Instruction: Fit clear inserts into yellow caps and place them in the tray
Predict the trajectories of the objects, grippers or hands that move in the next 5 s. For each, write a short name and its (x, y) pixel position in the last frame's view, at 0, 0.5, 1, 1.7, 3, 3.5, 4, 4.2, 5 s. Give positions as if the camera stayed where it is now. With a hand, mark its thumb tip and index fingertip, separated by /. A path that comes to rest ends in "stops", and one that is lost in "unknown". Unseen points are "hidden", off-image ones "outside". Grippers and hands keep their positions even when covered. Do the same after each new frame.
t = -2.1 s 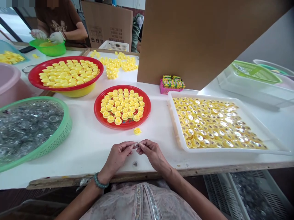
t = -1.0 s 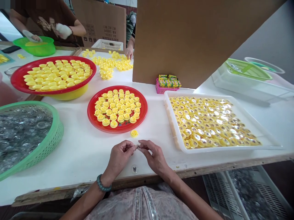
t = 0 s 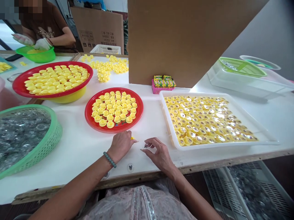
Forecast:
clear printed insert: (147, 145) (138, 147) (135, 140) (133, 141) (186, 131) hidden hidden hidden hidden
yellow plastic cap: (133, 139) (131, 142) (131, 140) (131, 142) (187, 132) (253, 132) hidden hidden hidden
left hand: (136, 140)/(130, 139) (124, 145)/(131, 137) (127, 142)/(131, 139) (128, 140)/(132, 140) unknown
right hand: (144, 149)/(145, 144) (136, 151)/(136, 143) (134, 145)/(134, 139) (135, 144)/(132, 141) (185, 137)/(186, 131) (248, 139)/(251, 136) (246, 131)/(248, 131) (225, 119)/(224, 117) (129, 120)/(127, 119)

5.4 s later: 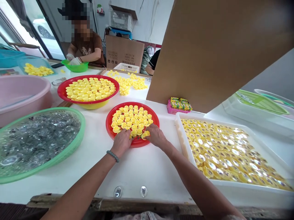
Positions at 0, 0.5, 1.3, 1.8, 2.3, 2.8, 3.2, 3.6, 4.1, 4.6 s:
clear printed insert: (143, 191) (143, 191) (143, 191) (144, 182) (144, 172) (143, 170) (141, 177) (142, 179) (141, 179) (139, 166)
yellow plastic cap: (131, 136) (131, 136) (136, 162) (137, 166) stops
yellow plastic cap: (144, 136) (143, 136) (151, 157) (151, 154) stops
yellow plastic cap: (147, 133) (146, 134) (154, 155) (153, 148) stops
left hand: (130, 138)/(130, 135) (131, 138)/(133, 134) (142, 165)/(139, 157) (138, 169)/(141, 163) (143, 173)/(141, 175) (142, 172)/(144, 173) (142, 177)/(141, 173) (142, 177)/(140, 166) (138, 172)/(138, 163) (136, 162)/(139, 162)
right hand: (145, 137)/(145, 131) (144, 138)/(143, 133) (153, 159)/(151, 154) (144, 193)/(142, 189) (145, 176)/(142, 177) (143, 174)/(138, 165) (138, 190)/(136, 167) (140, 187)/(138, 175) (141, 183)/(139, 174) (139, 170)/(138, 167)

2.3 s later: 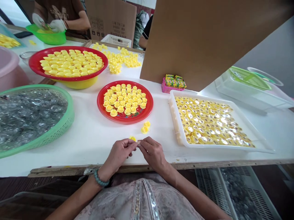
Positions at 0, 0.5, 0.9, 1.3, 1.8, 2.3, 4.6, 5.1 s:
clear printed insert: (139, 144) (137, 142) (136, 147) (137, 149) (136, 149) (134, 140) hidden hidden
yellow plastic cap: (133, 139) (133, 139) (133, 139) (133, 141) (133, 141) (133, 140) (225, 123) (222, 125)
left hand: (137, 143)/(136, 145) (136, 142)/(138, 143) (136, 146)/(136, 143) (137, 146)/(134, 138) (132, 142)/(133, 136) (131, 136)/(134, 136) unknown
right hand: (139, 146)/(137, 147) (137, 145)/(133, 138) (133, 157)/(130, 139) (135, 154)/(133, 145) (136, 151)/(134, 145) (134, 142)/(133, 140) (233, 123)/(233, 123) (228, 124)/(231, 125)

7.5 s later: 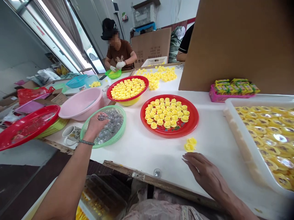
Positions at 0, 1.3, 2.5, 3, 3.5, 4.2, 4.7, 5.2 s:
yellow plastic cap: (189, 147) (189, 147) (189, 147) (189, 147) (189, 147) (191, 151) (192, 153) (195, 155)
handful of clear inserts: (102, 117) (191, 167) (194, 173) stops
clear printed insert: hidden hidden (199, 164) (202, 163) (201, 163) (205, 159) (205, 161) (217, 164)
left hand: (110, 119)/(106, 116) (184, 162)/(185, 157) (195, 164)/(201, 161) (204, 164)/(199, 169) (204, 162)/(200, 165) (205, 156)/(200, 148) (202, 156)/(202, 150) (195, 154)/(197, 153)
right hand: (188, 161)/(183, 158) (208, 169)/(205, 172) (207, 167)/(203, 168) (206, 169)/(201, 156) (202, 168)/(200, 161) (203, 166)/(204, 155) (203, 164)/(206, 160) (210, 165)/(215, 161)

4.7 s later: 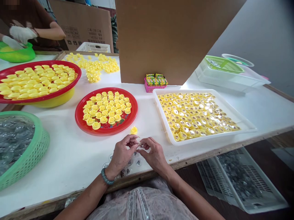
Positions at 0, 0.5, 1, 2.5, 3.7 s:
yellow plastic cap: (135, 141) (138, 141) (143, 145) (144, 143) (145, 144)
clear printed insert: (140, 145) (149, 144) (149, 145) (145, 143) (145, 144)
left hand: (137, 143)/(137, 138) (135, 142)/(136, 140) (141, 145)/(143, 138) (141, 143)/(144, 142) (144, 141)/(143, 142)
right hand: (139, 149)/(141, 145) (145, 147)/(147, 142) (149, 148)/(148, 141) (147, 144)/(143, 140) (146, 146)/(143, 139)

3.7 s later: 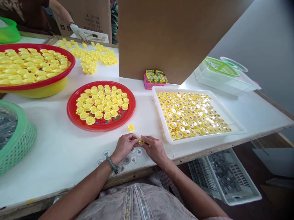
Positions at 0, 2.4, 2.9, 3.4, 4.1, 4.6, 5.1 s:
yellow plastic cap: (141, 142) (227, 112) (215, 116) hidden hidden hidden hidden
clear printed insert: hidden hidden hidden hidden hidden (132, 148) (134, 140)
right hand: (142, 144)/(139, 137) (226, 116)/(226, 116) (214, 121)/(213, 119) (212, 113)/(208, 108) (131, 133)/(131, 127) (133, 153)/(132, 147) (138, 143)/(132, 142)

